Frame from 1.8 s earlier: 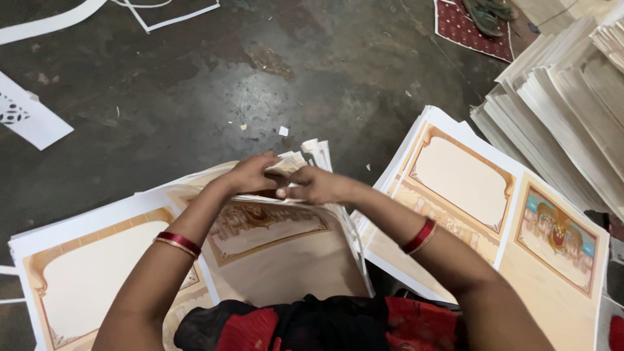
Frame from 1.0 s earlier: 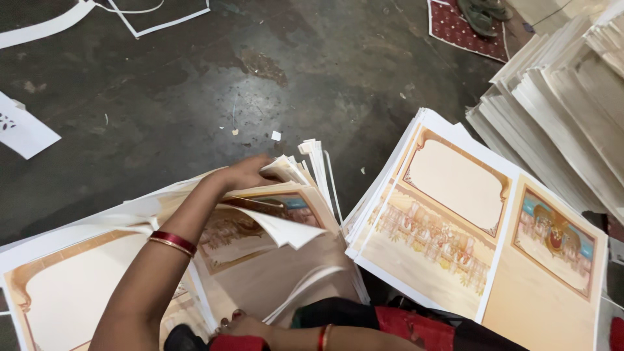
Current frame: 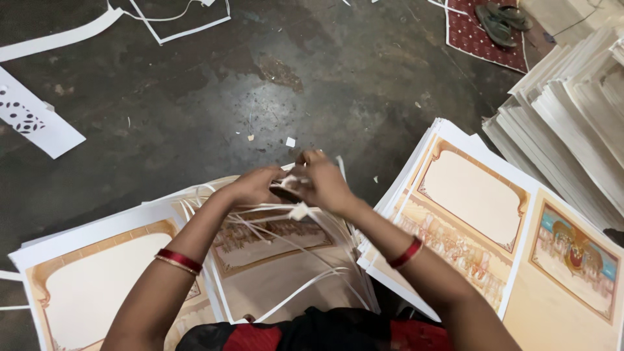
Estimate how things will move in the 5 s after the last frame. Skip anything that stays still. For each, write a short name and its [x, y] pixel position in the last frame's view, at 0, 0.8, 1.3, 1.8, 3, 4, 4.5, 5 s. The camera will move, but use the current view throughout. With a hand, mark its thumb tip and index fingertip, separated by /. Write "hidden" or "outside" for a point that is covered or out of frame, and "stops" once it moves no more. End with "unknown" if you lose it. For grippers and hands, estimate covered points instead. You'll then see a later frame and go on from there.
left hand: [285, 207]/[290, 183] [289, 196]/[286, 181] [281, 209]/[289, 176] [282, 181]/[279, 176] [279, 190]/[280, 185] [289, 185]/[276, 183] [284, 196]/[278, 189] [296, 182]/[280, 176]
right hand: [294, 182]/[294, 171] [299, 171]/[295, 171] [289, 184]/[281, 175] [296, 174]/[307, 170] [295, 176]/[292, 172] [295, 169]/[299, 164] [304, 156]/[309, 154] [308, 174]/[312, 163]

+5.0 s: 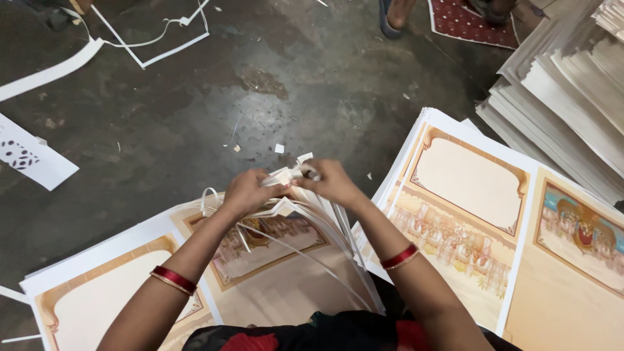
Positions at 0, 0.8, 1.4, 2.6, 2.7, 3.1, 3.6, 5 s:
left hand: [287, 188]/[272, 184] [286, 189]/[272, 184] [296, 193]/[274, 186] [278, 192]/[282, 186] [280, 195]/[281, 191] [271, 214]/[283, 196] [276, 204]/[286, 184] [261, 219]/[277, 194]
right hand: [298, 178]/[301, 167] [270, 244]/[269, 241] [292, 189]/[295, 161] [329, 198]/[321, 204] [319, 278]/[316, 277] [301, 196]/[300, 183] [295, 204]/[292, 198] [313, 308]/[311, 302]

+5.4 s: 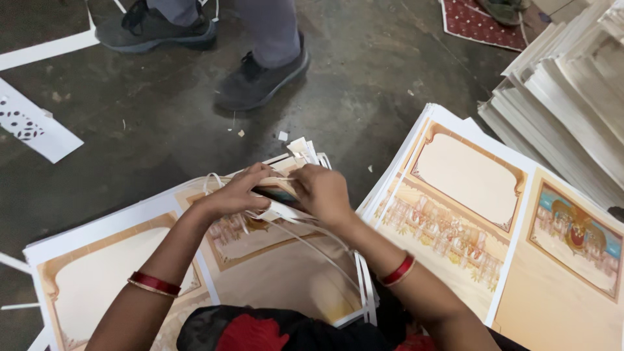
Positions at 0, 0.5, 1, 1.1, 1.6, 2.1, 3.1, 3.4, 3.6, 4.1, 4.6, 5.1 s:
left hand: [265, 203]/[278, 176] [278, 191]/[283, 181] [274, 196]/[281, 180] [272, 197]/[279, 180] [272, 194]/[282, 174] [271, 198]/[281, 174] [266, 203]/[284, 179] [269, 205]/[285, 178] [273, 196]/[284, 183] [272, 203]/[284, 183] [271, 201]/[282, 180] [278, 184]/[283, 181]
right hand: [292, 187]/[293, 182] [291, 187]/[290, 187] [294, 189]/[291, 183] [297, 187]/[292, 179] [292, 183]/[292, 176] [296, 181]/[296, 184] [289, 195]/[287, 188] [288, 206]/[287, 204] [286, 204]/[287, 203] [295, 203]/[289, 189] [288, 182]/[287, 181] [329, 150]/[326, 162]

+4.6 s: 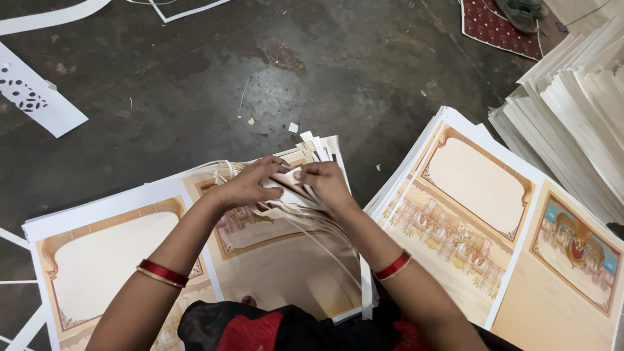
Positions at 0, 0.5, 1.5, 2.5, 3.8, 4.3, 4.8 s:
left hand: [279, 194]/[290, 173] [286, 176]/[290, 174] [265, 208]/[285, 194] [268, 181]/[282, 156] [271, 175]/[275, 152] [248, 169]/[252, 164] [285, 184]/[290, 173]
right hand: [296, 175]/[295, 174] [341, 146]/[336, 158] [306, 206]/[307, 185] [309, 204]/[297, 182] [302, 208]/[301, 204] [308, 219]/[300, 203] [299, 220]/[293, 202]

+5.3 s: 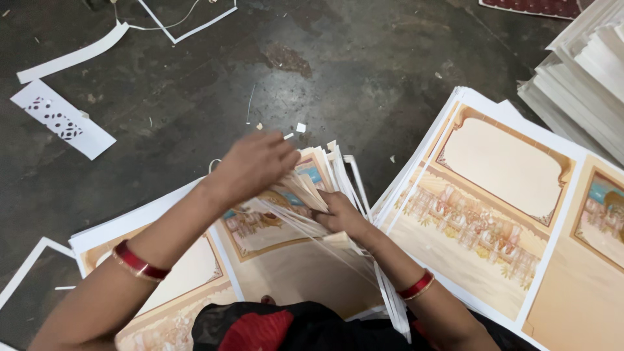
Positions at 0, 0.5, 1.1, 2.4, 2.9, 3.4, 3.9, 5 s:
left hand: [281, 168]/[283, 165] [310, 198]/[307, 193] [215, 216]/[217, 201] [223, 204]/[245, 202] [283, 186]/[282, 161] [293, 177]/[281, 167] [297, 179]/[292, 154] [261, 142]/[269, 139]
right hand: [309, 214]/[305, 200] [314, 207]/[311, 196] [297, 221]/[296, 201] [266, 269]/[275, 216] [309, 127]/[289, 154] [312, 173]/[306, 155] [309, 206]/[306, 198] [319, 173]/[318, 159]

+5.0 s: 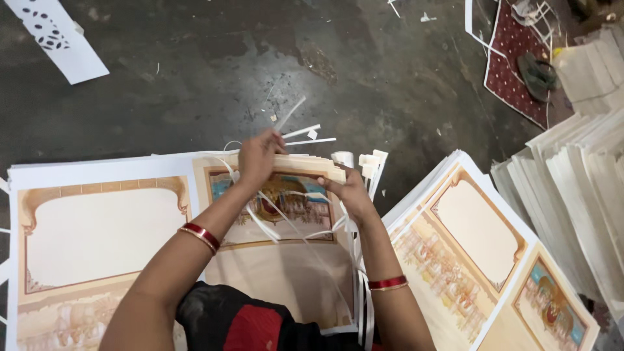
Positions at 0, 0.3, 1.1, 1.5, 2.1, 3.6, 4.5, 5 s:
stack of printed card sheets with white trim strips: [195, 253] [201, 254] [205, 258] [207, 259] [209, 257] [199, 261] [184, 266] [191, 256]
left hand: [276, 135]/[284, 135] [245, 93]/[248, 84] [197, 135]/[190, 153] [201, 132]/[192, 154] [190, 138]/[185, 156] [261, 170]/[243, 186] [181, 143]/[172, 164] [189, 142]/[183, 161]
right hand: [320, 185]/[320, 170] [318, 177]/[314, 162] [286, 187]/[293, 185] [279, 164]/[294, 157] [277, 150]/[290, 153] [306, 156]/[312, 167] [247, 154]/[262, 159] [251, 145]/[267, 151]

